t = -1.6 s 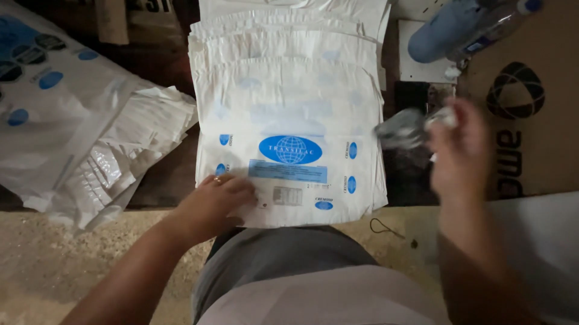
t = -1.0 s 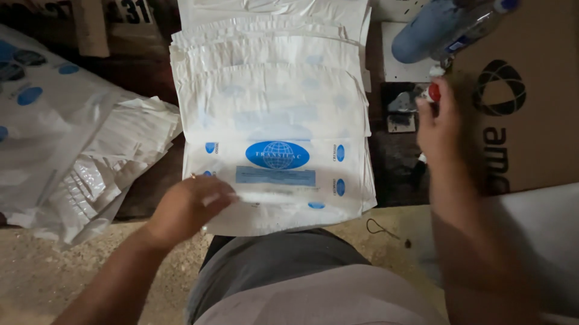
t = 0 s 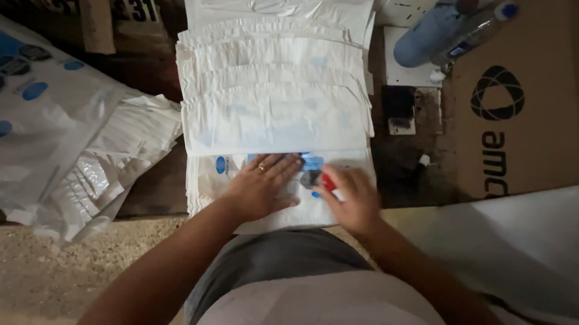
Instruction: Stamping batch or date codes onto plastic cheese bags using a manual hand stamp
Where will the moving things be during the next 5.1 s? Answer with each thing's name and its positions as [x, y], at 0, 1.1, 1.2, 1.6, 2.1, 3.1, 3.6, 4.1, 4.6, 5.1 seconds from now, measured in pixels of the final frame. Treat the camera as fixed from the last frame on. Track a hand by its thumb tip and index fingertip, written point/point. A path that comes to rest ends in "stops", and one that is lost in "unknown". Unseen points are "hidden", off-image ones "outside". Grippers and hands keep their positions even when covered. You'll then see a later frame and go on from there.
metal hand stamp with red knob: [317, 180] [417, 105] [420, 100] [446, 89] [331, 177] [324, 179] [324, 173] [438, 100] [424, 101] [419, 93]
white cheese bag with blue logo: [285, 191] [285, 191] [287, 189] [291, 177] [290, 112] hidden hidden hidden hidden hidden
white cheese bag with blue logo: hidden hidden hidden [265, 212] [265, 212] [287, 119] stops
white cheese bag with blue logo: hidden hidden hidden hidden hidden [285, 187] [285, 187] [285, 187] [285, 183] [290, 152]
left hand: [297, 205]/[300, 163] [248, 209]/[257, 198] [245, 203]/[250, 200] [251, 182]/[249, 170] [246, 96]/[232, 68] [221, 69]/[212, 63] [256, 223]/[269, 199] [242, 220]/[260, 194] [224, 198]/[239, 182] [219, 148]/[220, 143]
right hand: [315, 189]/[322, 167] [422, 106]/[438, 87] [427, 104]/[442, 82] [468, 82]/[492, 68] [334, 185]/[343, 163] [324, 185]/[332, 167] [324, 173]/[328, 153] [453, 101]/[479, 82] [430, 102]/[449, 82] [420, 93]/[436, 72]

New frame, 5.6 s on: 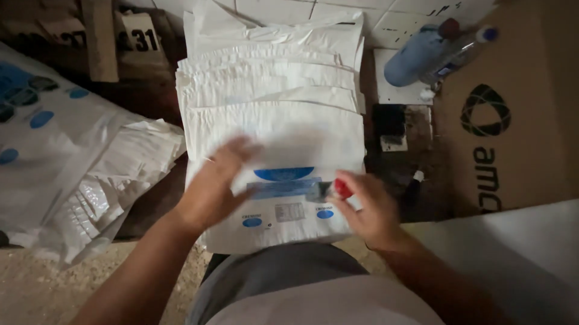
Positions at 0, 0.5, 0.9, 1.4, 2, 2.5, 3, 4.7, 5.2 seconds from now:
metal hand stamp with red knob: [329, 190] [375, 156] [387, 173] [404, 124] [427, 117] [323, 196] [437, 201] [293, 198] [293, 198]
white cheese bag with blue logo: [282, 206] [284, 198] [283, 132] [279, 147] [279, 147] [279, 147] [279, 147] hidden hidden
white cheese bag with blue logo: hidden hidden [285, 208] [285, 208] [284, 204] [285, 206] [288, 202] [267, 118] [281, 112]
left hand: [256, 185]/[261, 147] [244, 215]/[246, 212] [190, 115]/[178, 109] [227, 243]/[243, 219] [238, 205]/[246, 202] [240, 209]/[243, 207] [239, 197]/[239, 206] [226, 99]/[222, 99] [225, 95]/[222, 94]
right hand: [331, 197]/[335, 172] [385, 159]/[404, 132] [391, 179]/[414, 157] [409, 123]/[424, 106] [444, 115]/[465, 98] [323, 198]/[327, 176] [466, 208]/[479, 186] unknown

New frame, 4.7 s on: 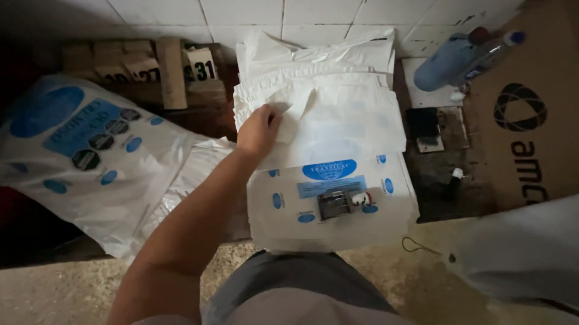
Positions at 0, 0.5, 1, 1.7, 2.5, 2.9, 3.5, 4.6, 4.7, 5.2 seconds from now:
blue ink bottle: [443, 64] [443, 64] [443, 64] [450, 63] [436, 143] [438, 159] [446, 164] stops
dark bottle cap with applicator stick: [479, 36] [479, 36] [479, 36] [479, 33] [479, 127] [477, 150] [480, 158] [481, 151] [480, 157] [484, 153]
white cheese bag with blue logo: [321, 131] [330, 124] [329, 130] [327, 119] [352, 111] stops
left hand: [280, 117]/[274, 117] [280, 113]/[275, 113] [279, 118]/[273, 114] [352, 163]/[361, 126] [441, 166]/[442, 110] [442, 184]/[447, 129] [450, 185]/[452, 132] [444, 187]/[450, 133] [438, 185]/[451, 132] [448, 188]/[450, 133]

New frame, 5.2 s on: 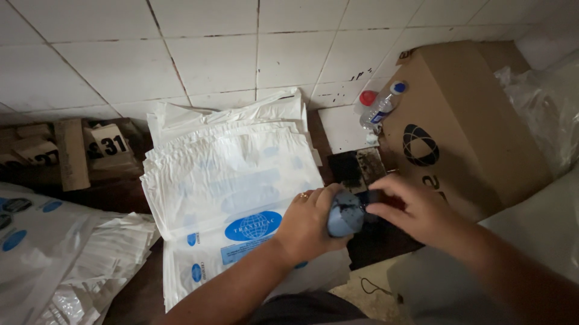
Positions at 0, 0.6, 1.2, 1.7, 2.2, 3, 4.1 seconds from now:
dark bottle cap with applicator stick: [374, 200] [458, 187] [443, 202] [473, 200] [463, 208] [471, 204] [462, 212]
right hand: [372, 209]/[372, 187] [454, 199]/[454, 175] [445, 217]/[437, 188] [473, 214]/[466, 182] [462, 222]/[455, 191] [461, 220]/[464, 189] [455, 224]/[457, 198]

